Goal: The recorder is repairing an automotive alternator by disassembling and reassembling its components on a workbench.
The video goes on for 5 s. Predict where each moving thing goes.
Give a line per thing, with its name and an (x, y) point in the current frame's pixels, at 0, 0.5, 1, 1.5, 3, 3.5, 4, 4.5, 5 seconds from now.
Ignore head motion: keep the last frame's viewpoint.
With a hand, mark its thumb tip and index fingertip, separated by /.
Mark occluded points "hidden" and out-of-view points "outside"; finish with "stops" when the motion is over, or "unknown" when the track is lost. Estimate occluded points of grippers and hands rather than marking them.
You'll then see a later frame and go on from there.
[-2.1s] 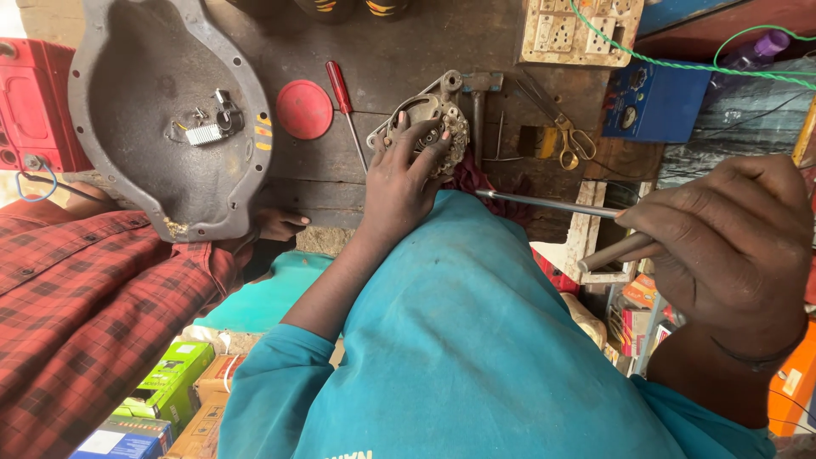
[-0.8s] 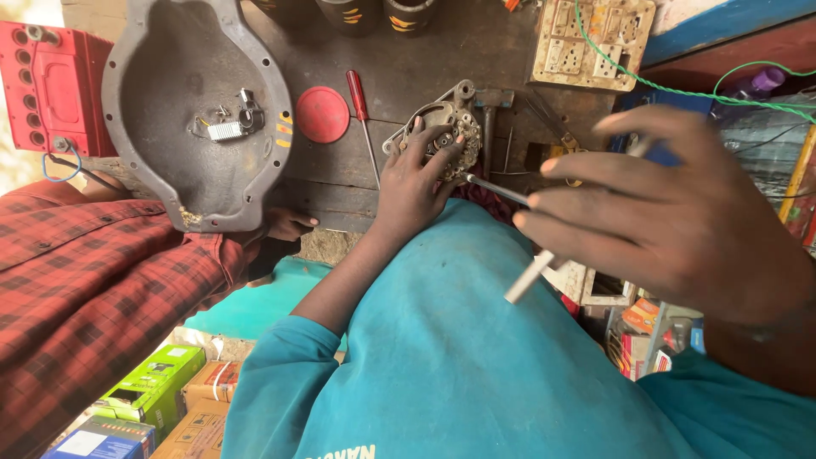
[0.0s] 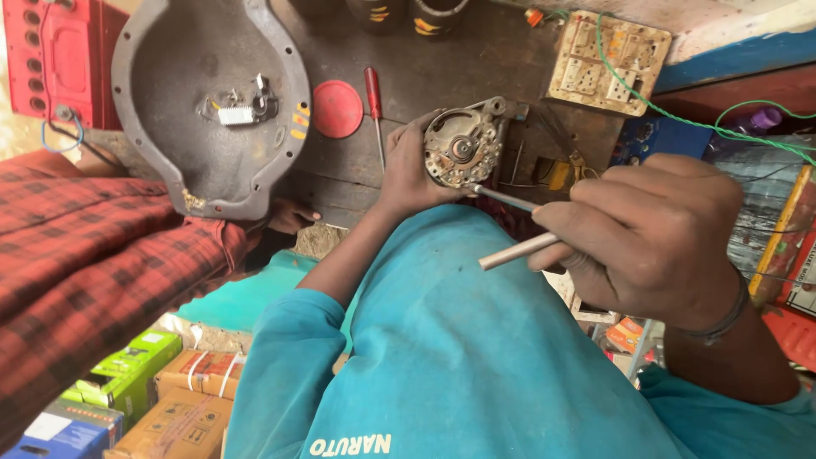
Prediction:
metal alternator: (463, 148) (466, 149) (464, 143) (462, 141) (440, 136) (450, 138) (432, 119) (454, 171) (446, 185)
T-handle socket wrench: (538, 210) (541, 206) (552, 195) (582, 214) (522, 152) (511, 116) stops
left hand: (472, 194)/(435, 112) (480, 195)/(441, 117) (485, 181)/(430, 116) (484, 180)/(422, 118) (473, 169)/(395, 124) (480, 167)/(408, 112) (438, 159)/(391, 95) (380, 227)/(414, 133) (408, 274)/(411, 146)
right hand: (531, 244)/(544, 214) (534, 226)/(547, 193) (547, 196)/(566, 154) (573, 229)/(617, 201) (511, 126)/(527, 92) (493, 105)/(470, 91) (535, 122)/(507, 84) (495, 270)/(585, 174) (543, 175)/(487, 224)

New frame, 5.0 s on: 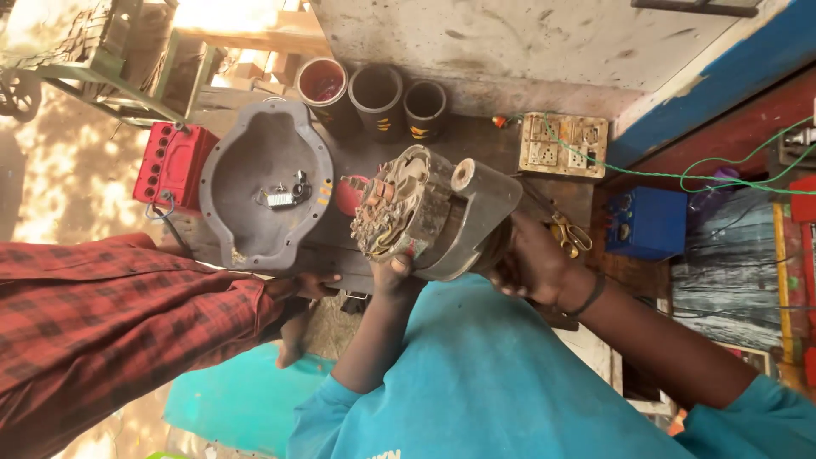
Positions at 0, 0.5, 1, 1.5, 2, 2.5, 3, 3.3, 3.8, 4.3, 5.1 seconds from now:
metal alternator: (431, 214) (421, 205) (429, 212) (441, 211) (447, 200) (431, 200) (444, 200) (437, 193) (429, 192) stops
T-handle socket wrench: (491, 179) (491, 179) (491, 179) (491, 179) (491, 179) (491, 179) (491, 179) (491, 179) (491, 179) (525, 178) (463, 189)
left hand: (398, 268)/(400, 186) (386, 246)/(401, 184) (378, 241)/(420, 190) (425, 253)/(413, 178) (395, 235)/(417, 161) (449, 232)/(383, 156) (461, 228)/(412, 171) (457, 221)/(409, 169) (447, 218)/(398, 169) (434, 225)/(406, 160) (450, 226)/(392, 164)
right hand: (512, 205)/(476, 254) (507, 212)/(460, 215) (474, 270)/(486, 219) (513, 215)/(462, 241) (488, 258)/(499, 193) (515, 200)/(488, 199) (485, 185)/(478, 180) (478, 173)/(471, 168) (498, 201)/(504, 202) (517, 180)/(527, 158) (531, 153)/(526, 207)

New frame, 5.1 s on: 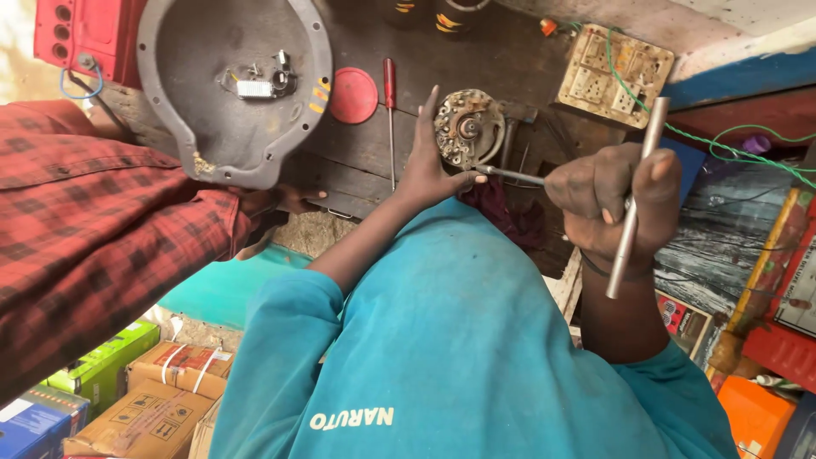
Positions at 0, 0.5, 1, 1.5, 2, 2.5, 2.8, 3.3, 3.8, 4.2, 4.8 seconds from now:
T-handle socket wrench: (561, 185) (557, 186) (533, 176) (523, 177) (526, 179) (517, 183) (526, 187) (531, 183) (521, 168) (522, 119) (554, 38)
left hand: (482, 180)/(431, 89) (484, 185)/(437, 90) (483, 181)/(434, 89) (481, 179)/(417, 91) (471, 209)/(418, 98) (469, 201)/(430, 104) (470, 205)/(428, 104) (478, 204)/(429, 111) (480, 187)/(422, 106) (450, 185)/(423, 94) (465, 176)/(443, 84)
right hand: (670, 160)/(620, 216) (693, 181)/(608, 226) (604, 163)/(556, 162) (549, 177)/(607, 87) (520, 238)/(542, 177) (554, 226)/(520, 187) (520, 264)/(533, 200) (491, 256)/(547, 196) (496, 170)/(547, 158) (552, 79)/(601, 49) (560, 37)/(595, 20)

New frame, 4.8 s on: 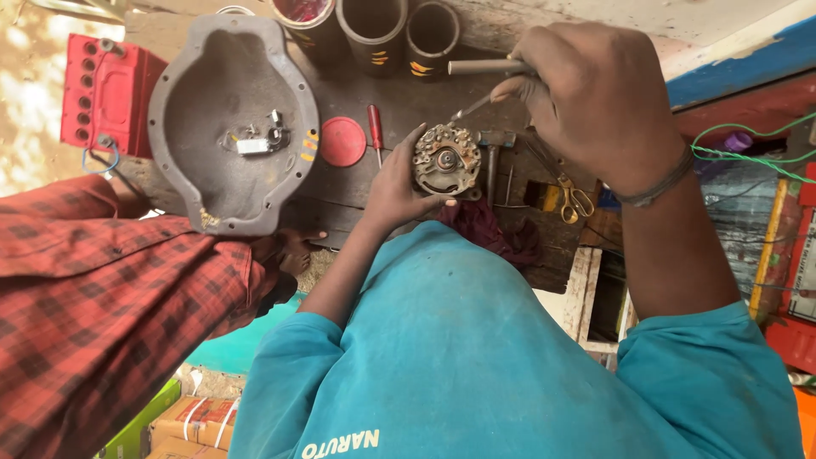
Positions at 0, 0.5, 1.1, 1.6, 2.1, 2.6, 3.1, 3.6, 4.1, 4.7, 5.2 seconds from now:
metal alternator: (446, 159) (447, 156) (447, 155) (450, 175) (439, 182) (437, 180) (444, 171) stops
T-handle socket wrench: (495, 89) (494, 96) (496, 109) (476, 119) (465, 113) (461, 117) (497, 107) (519, 220) (509, 217) (510, 200) (515, 190)
left hand: (451, 205)/(419, 124) (451, 197)/(424, 121) (449, 196)/(424, 120) (445, 223)/(432, 124) (442, 219)/(437, 143) (442, 214)/(432, 140) (451, 204)/(433, 134) (459, 225)/(439, 130) (465, 214)/(437, 130) (461, 211)/(431, 125) (466, 200)/(431, 134)
right hand: (506, 83)/(531, 68) (491, 106)/(536, 90) (514, 103)/(531, 91) (477, 140)/(492, 129) (460, 156)/(477, 163) (462, 160)/(458, 157) (514, 86)/(495, 64) (559, 239)/(541, 239) (536, 228)/(522, 224) (538, 189)/(552, 201) (502, 206)/(549, 211)

